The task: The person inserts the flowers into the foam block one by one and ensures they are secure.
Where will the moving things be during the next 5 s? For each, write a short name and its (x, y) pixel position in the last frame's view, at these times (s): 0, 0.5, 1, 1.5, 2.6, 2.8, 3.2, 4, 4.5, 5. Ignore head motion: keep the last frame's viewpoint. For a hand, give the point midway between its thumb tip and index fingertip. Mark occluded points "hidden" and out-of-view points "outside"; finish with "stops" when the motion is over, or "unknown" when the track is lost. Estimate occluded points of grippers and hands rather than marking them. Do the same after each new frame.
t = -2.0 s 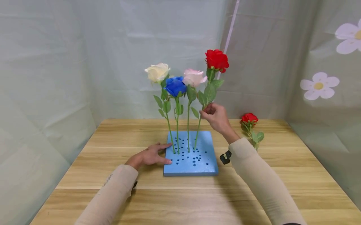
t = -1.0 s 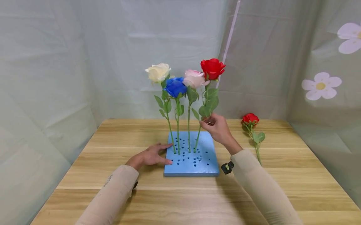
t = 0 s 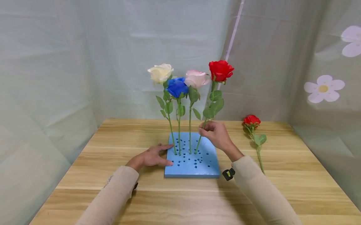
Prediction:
red rose with leafy stem: (210, 104) (215, 105) (215, 106) (209, 103) (207, 104) (210, 104) (216, 104) (218, 99) (214, 105) (215, 105)

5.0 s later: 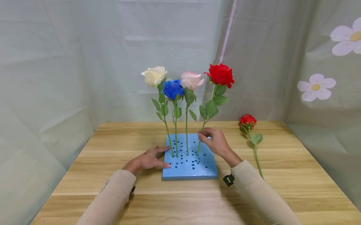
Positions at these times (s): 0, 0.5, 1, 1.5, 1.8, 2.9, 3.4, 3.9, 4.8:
right hand: (192, 137) (192, 136) (190, 136) (197, 132) (199, 131) (227, 138) (237, 141) (245, 143) (252, 156)

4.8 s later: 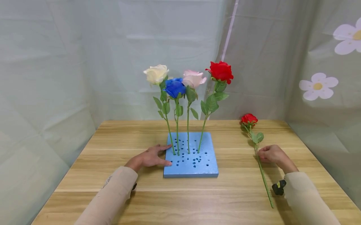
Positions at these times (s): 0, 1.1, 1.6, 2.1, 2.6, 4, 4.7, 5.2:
red rose with long stem and few leaves: (257, 154) (251, 150) (249, 141) (250, 133) (249, 123) (242, 108) (239, 102) (233, 97)
right hand: (253, 155) (245, 153) (243, 144) (242, 138) (240, 133) (231, 121) (226, 116) (220, 113)

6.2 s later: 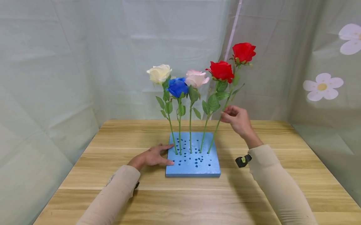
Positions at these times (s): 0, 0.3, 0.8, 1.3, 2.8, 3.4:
red rose with long stem and few leaves: (229, 96) (227, 98) (226, 99) (226, 100) (223, 99) (222, 98)
right hand: (216, 114) (215, 115) (214, 118) (213, 118) (209, 120) (209, 120)

